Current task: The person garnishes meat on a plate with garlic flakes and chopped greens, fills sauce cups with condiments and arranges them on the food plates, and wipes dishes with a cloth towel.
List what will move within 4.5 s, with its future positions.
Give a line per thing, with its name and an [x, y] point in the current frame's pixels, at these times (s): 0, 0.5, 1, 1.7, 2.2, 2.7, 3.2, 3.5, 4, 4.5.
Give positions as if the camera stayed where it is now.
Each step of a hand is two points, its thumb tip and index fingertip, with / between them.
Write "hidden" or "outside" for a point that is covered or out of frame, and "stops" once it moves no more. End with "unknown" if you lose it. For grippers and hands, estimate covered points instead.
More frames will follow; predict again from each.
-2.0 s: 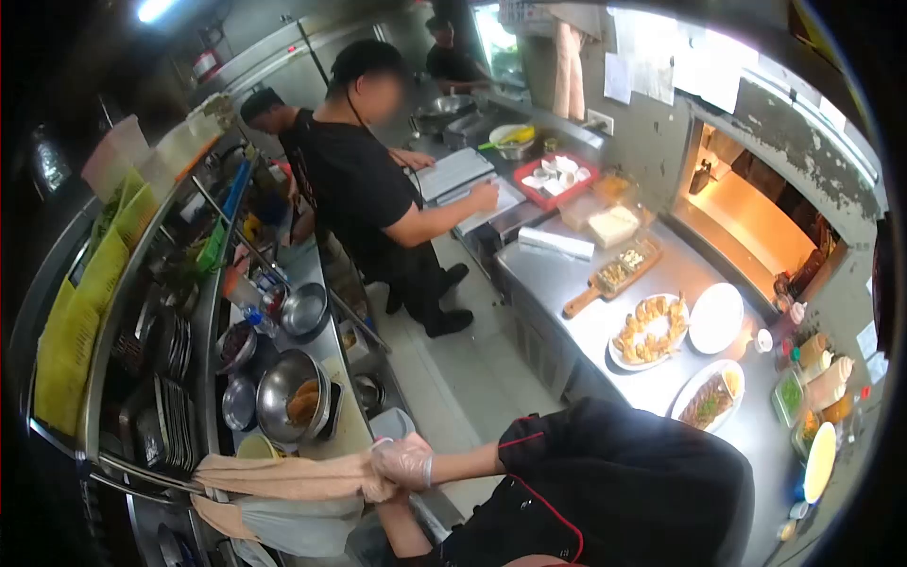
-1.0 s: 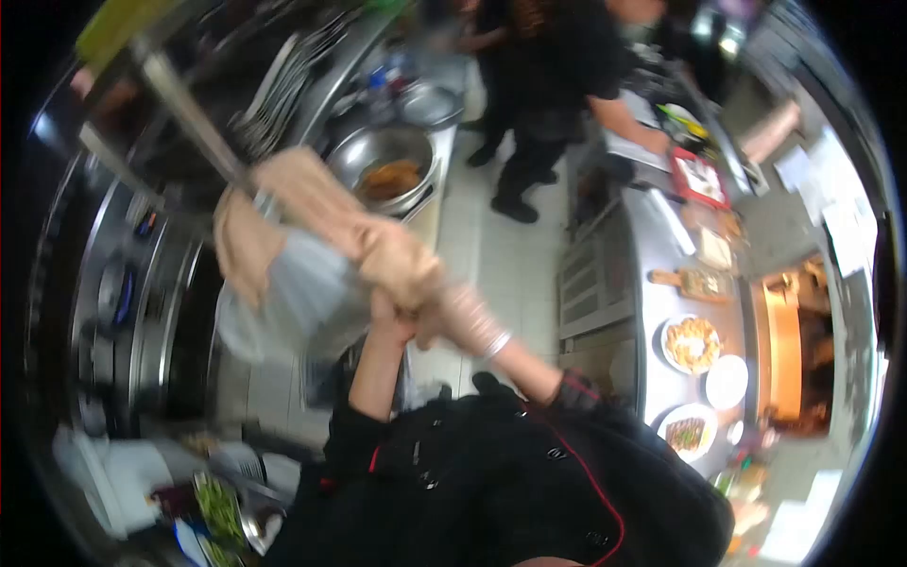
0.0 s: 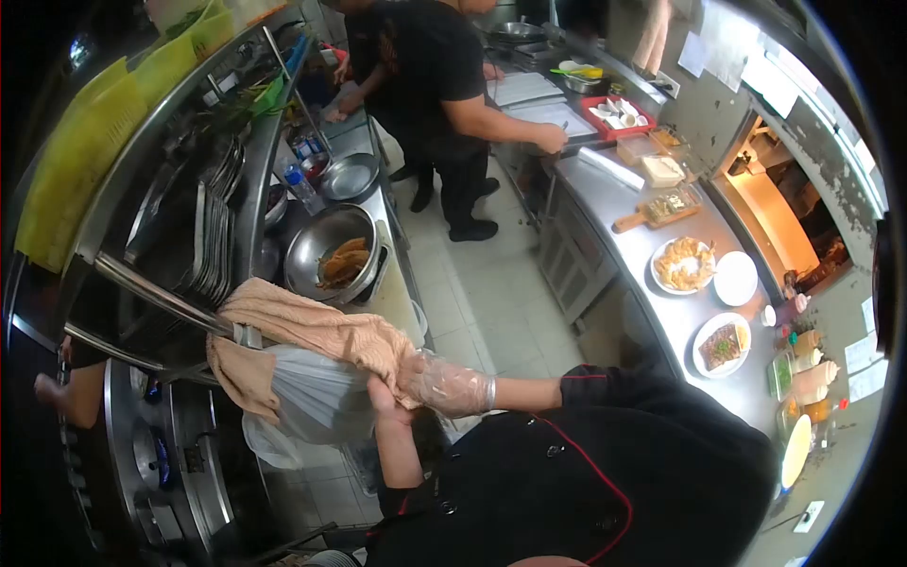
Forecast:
peach cloth towel: [315, 326] [310, 328] [304, 329] [301, 331] [308, 328] [293, 325] [295, 333] [304, 337] [302, 335] [310, 339]
small white rectangular sauce dish: hidden hidden [411, 375] hidden hidden [410, 384] [406, 400] [404, 409] [400, 424] hidden
left hand: [374, 357]/[399, 341] [372, 359]/[395, 342] [389, 369]/[408, 356] [390, 385]/[406, 352] [387, 382]/[405, 353] [381, 386]/[398, 363] [350, 388]/[379, 362] [360, 385]/[395, 360] [364, 394]/[391, 370] [367, 390]/[390, 369]
right hand: [423, 401]/[407, 388] [431, 394]/[422, 386] [416, 380]/[409, 363] [408, 392]/[395, 367] [392, 376]/[398, 369] [402, 345]/[399, 333] [391, 417]/[381, 403] [358, 393]/[381, 365] [389, 403]/[386, 391] [401, 429]/[389, 418]

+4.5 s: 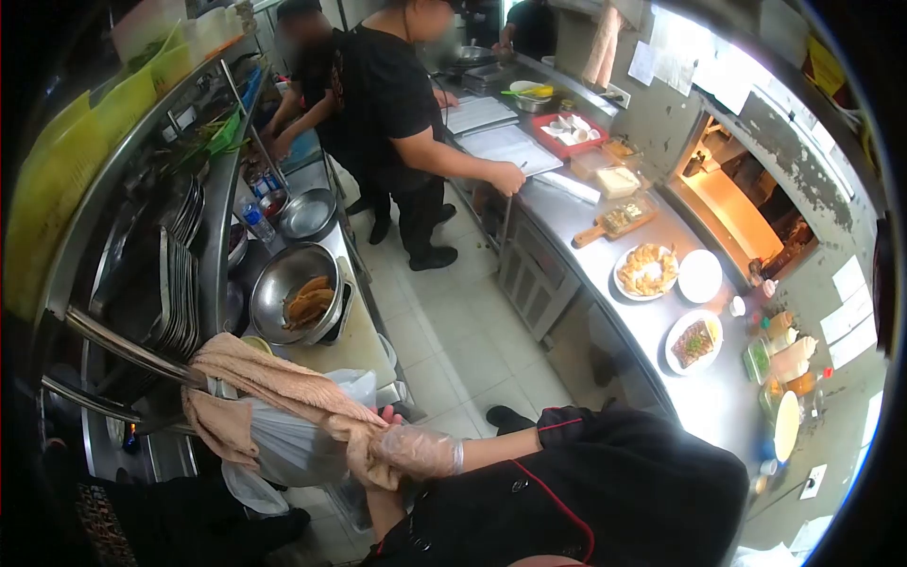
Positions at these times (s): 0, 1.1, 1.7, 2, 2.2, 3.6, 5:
peach cloth towel: [283, 386] [272, 366] [268, 351] [266, 367] [279, 428] [269, 416] [269, 416]
small white rectangular sauce dish: hidden [267, 503] [245, 521] [297, 566] [354, 531] [414, 340] [438, 345]
left hand: [346, 431]/[366, 408] [261, 493]/[250, 462] [221, 523]/[225, 484] outside/[288, 545] [323, 538]/[335, 514] [389, 308]/[416, 304] [410, 329]/[437, 325]
right hand: [385, 467]/[372, 457] [389, 372]/[384, 339] [380, 339]/[381, 305] [356, 362]/[339, 345] [392, 478]/[369, 468] [539, 303]/[547, 307] [493, 260]/[497, 259]

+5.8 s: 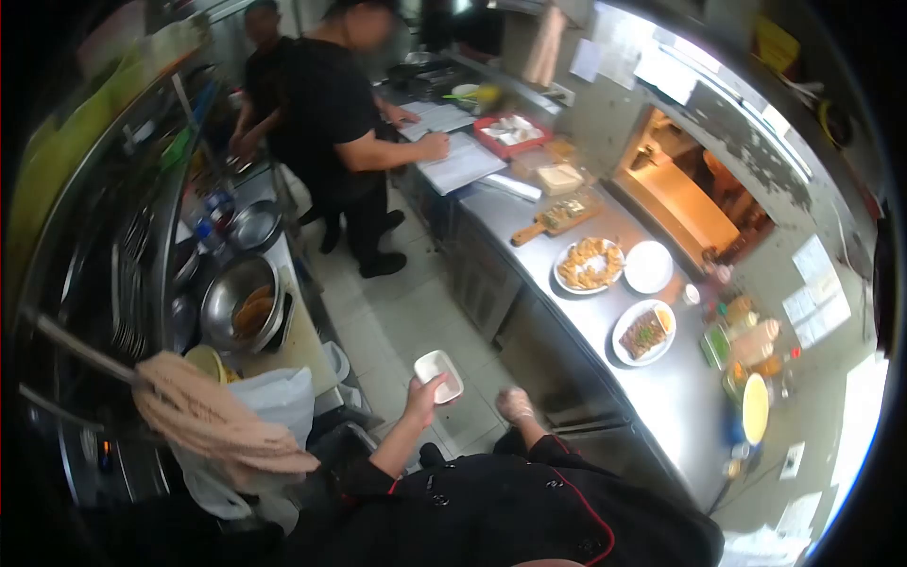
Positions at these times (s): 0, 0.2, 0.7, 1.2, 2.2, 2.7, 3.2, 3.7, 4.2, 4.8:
small white rectangular sauce dish: [438, 377] [467, 380] [452, 393] [469, 398] [484, 434] [495, 431] [511, 420] [480, 446] [505, 465] [480, 414]
left hand: [444, 376]/[445, 372] [462, 375]/[463, 372] [449, 400]/[440, 380] [486, 397]/[466, 382] [493, 408]/[508, 412] [511, 416]/[513, 408] [523, 409]/[528, 399] [487, 438]/[485, 434] [517, 451]/[507, 453] [506, 404]/[493, 414]
right hand: [503, 401]/[505, 400] [479, 402]/[480, 402] [545, 404]/[545, 403] [515, 403]/[517, 402] [515, 417]/[520, 415] [527, 415]/[529, 414] [554, 401]/[555, 402] [585, 384]/[587, 384] [575, 390]/[574, 387] [625, 338]/[634, 338]

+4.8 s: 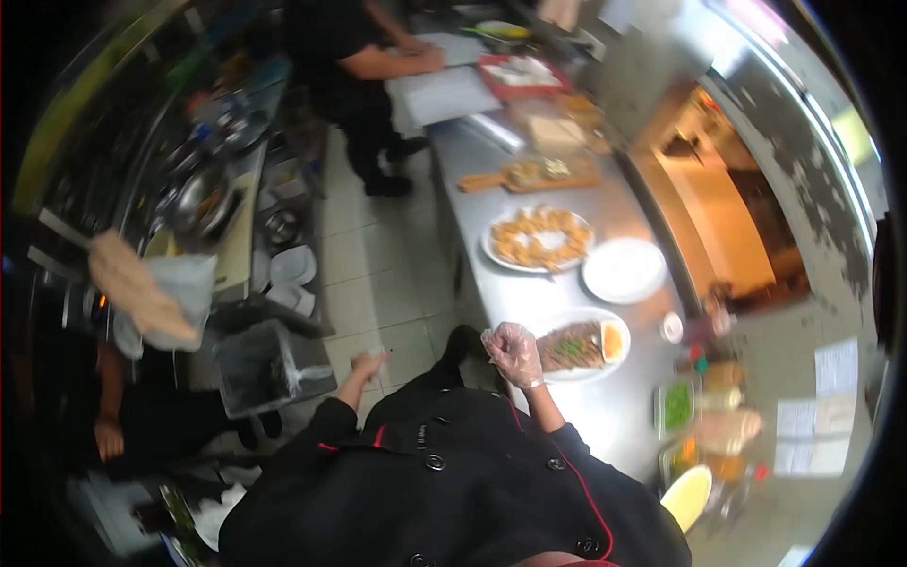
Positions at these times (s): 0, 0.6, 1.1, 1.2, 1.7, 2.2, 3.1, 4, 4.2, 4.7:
small white rectangular sauce dish: [376, 354] [551, 234] stops
large squeeze bottle of pink sauce: [727, 428] [727, 428] [727, 428] [727, 428] [727, 428] [727, 428] [727, 427] [674, 395] [619, 316] [610, 240]
left hand: [389, 354]/[380, 359] [555, 248]/[559, 221] [555, 237]/[558, 221] [551, 233]/[551, 221] [549, 246]/[565, 233] [562, 238]/[569, 228] [388, 373]/[393, 369] [406, 361]/[412, 360] [400, 375]/[406, 370] [373, 421]/[377, 420]
right hand: [493, 340]/[506, 345] [591, 367]/[599, 378] [629, 385]/[632, 400] [631, 385]/[634, 400] [628, 400]/[631, 414] [700, 421]/[696, 434] [741, 412]/[744, 421] [696, 398]/[679, 364] [624, 302]/[611, 291] [596, 251]/[586, 217]

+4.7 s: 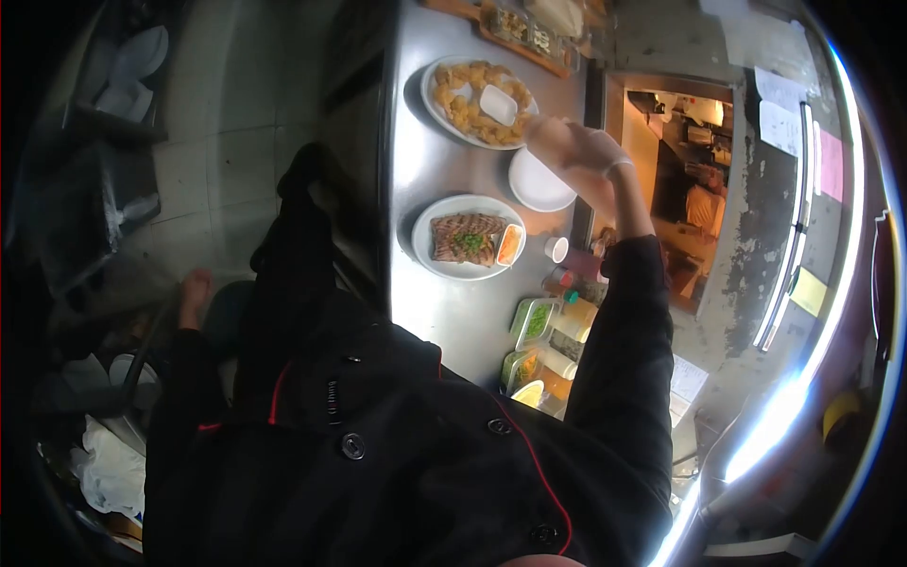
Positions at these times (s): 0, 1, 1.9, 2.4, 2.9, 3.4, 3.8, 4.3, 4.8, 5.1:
large squeeze bottle of pink sauce: [578, 164] [576, 133] [574, 139] [565, 180] [563, 183] [612, 176] [661, 319] [592, 361] [567, 353] [573, 355]
left hand: [205, 275]/[209, 272] [200, 271]/[206, 266] [201, 264]/[206, 255] [201, 258]/[207, 248] [196, 253]/[203, 244] [202, 240]/[208, 233] [215, 214]/[221, 209] [205, 207]/[211, 200] [227, 222]/[232, 223] [239, 236]/[242, 233]
right hand: [562, 169]/[567, 124] [565, 131]/[560, 104] [568, 135]/[563, 105] [562, 179]/[575, 150] [563, 179]/[580, 152] [632, 194]/[646, 180] [674, 334]/[686, 339] [607, 360]/[611, 381] [569, 363]/[570, 371] [525, 319]/[526, 320]

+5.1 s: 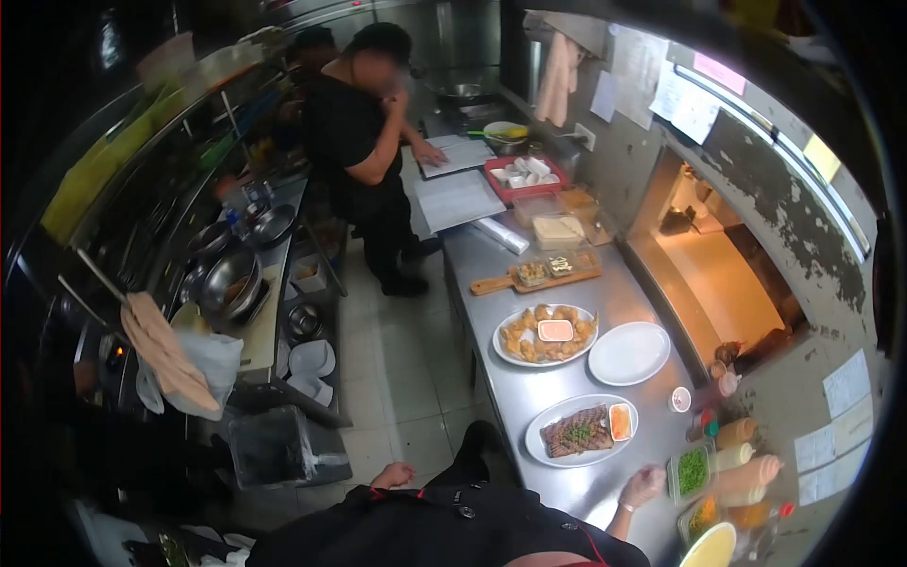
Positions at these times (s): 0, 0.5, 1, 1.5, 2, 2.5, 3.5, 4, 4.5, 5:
small white rectangular sauce dish: [556, 330] [556, 330] [556, 330] [556, 330] [556, 330] [556, 329] [583, 383] [557, 401] [509, 431] hidden
oval plate of grilled meat: [581, 431] [581, 431] [582, 430] [599, 461] [613, 485] [613, 485] [613, 485] [613, 485] hidden hidden
oval plate of fried food: [546, 335] [546, 335] [546, 335] [546, 335] [546, 335] [547, 335] [572, 390] [546, 407] [499, 435] hidden
empty white oval plate: [629, 353] [629, 353] [629, 353] [629, 353] [629, 353] [629, 354] [675, 399] [559, 369] [315, 403] [200, 468]
left hand: [410, 473]/[413, 473] [401, 471]/[405, 469] [404, 483]/[411, 480] [433, 447]/[437, 445] [495, 356]/[491, 344] [501, 351]/[499, 336] [526, 416]/[526, 392] [517, 414]/[517, 402] [334, 471]/[324, 446] [204, 481]/[204, 475]
right hand: [650, 468]/[648, 469] [524, 425]/[520, 411] [539, 415]/[561, 407] [559, 451]/[580, 440] [620, 399]/[622, 405] [631, 376]/[636, 374] [688, 435]/[701, 415] [581, 407]/[595, 381] [347, 416]/[347, 390] [195, 391]/[197, 359]

